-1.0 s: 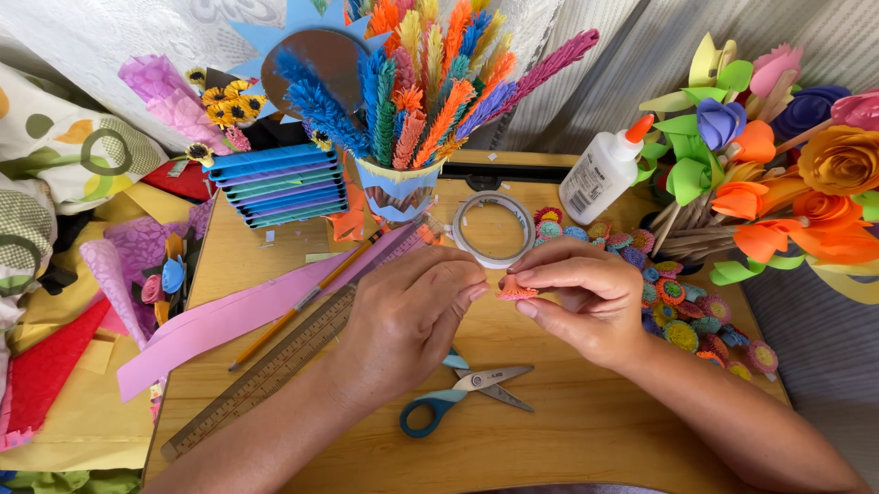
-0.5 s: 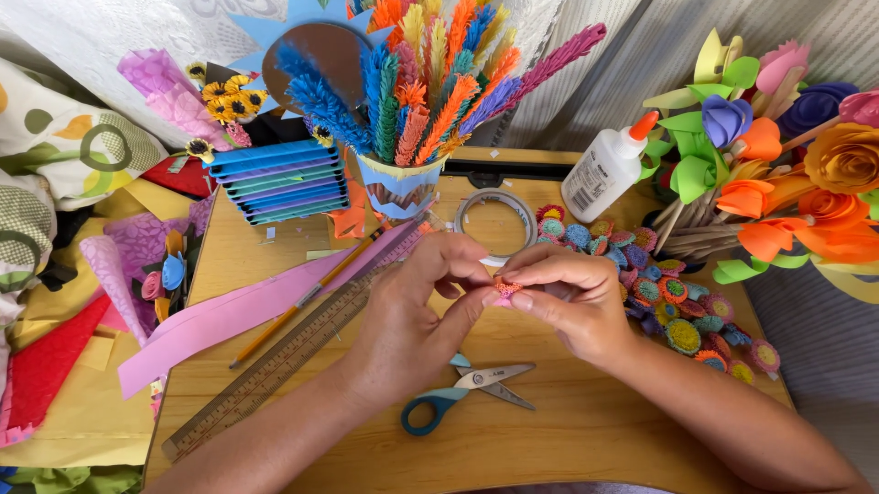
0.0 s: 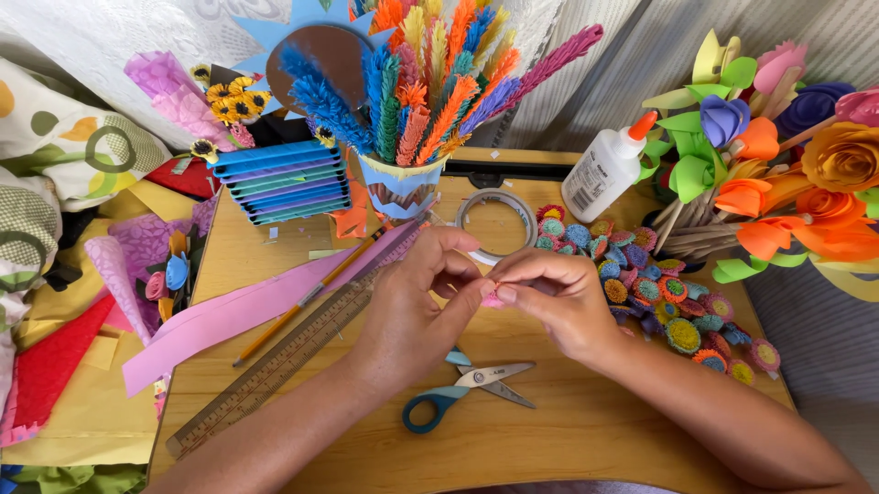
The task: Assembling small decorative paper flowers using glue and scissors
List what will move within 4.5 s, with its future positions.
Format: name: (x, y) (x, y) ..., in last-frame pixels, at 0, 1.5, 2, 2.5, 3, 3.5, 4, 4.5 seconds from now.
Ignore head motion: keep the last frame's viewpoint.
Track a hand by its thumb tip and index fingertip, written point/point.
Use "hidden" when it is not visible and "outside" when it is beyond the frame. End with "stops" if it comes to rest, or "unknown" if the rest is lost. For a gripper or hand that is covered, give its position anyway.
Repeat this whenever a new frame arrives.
small pink and orange paper flower: (494, 295) (499, 286) (496, 283) (493, 275) (541, 228) (588, 244) (662, 339) (664, 360)
left hand: (488, 285)/(478, 248) (490, 289)/(489, 247) (493, 298)/(490, 246) (486, 285)/(477, 233) (468, 272)/(457, 231) (472, 281)/(468, 248) (484, 294)/(486, 271) (485, 298)/(486, 281)
right hand: (500, 291)/(499, 283) (500, 292)/(507, 276) (500, 283)/(505, 274) (504, 283)/(502, 265) (550, 231)/(540, 205) (598, 243)/(579, 215) (663, 347)/(643, 307) (671, 364)/(648, 336)

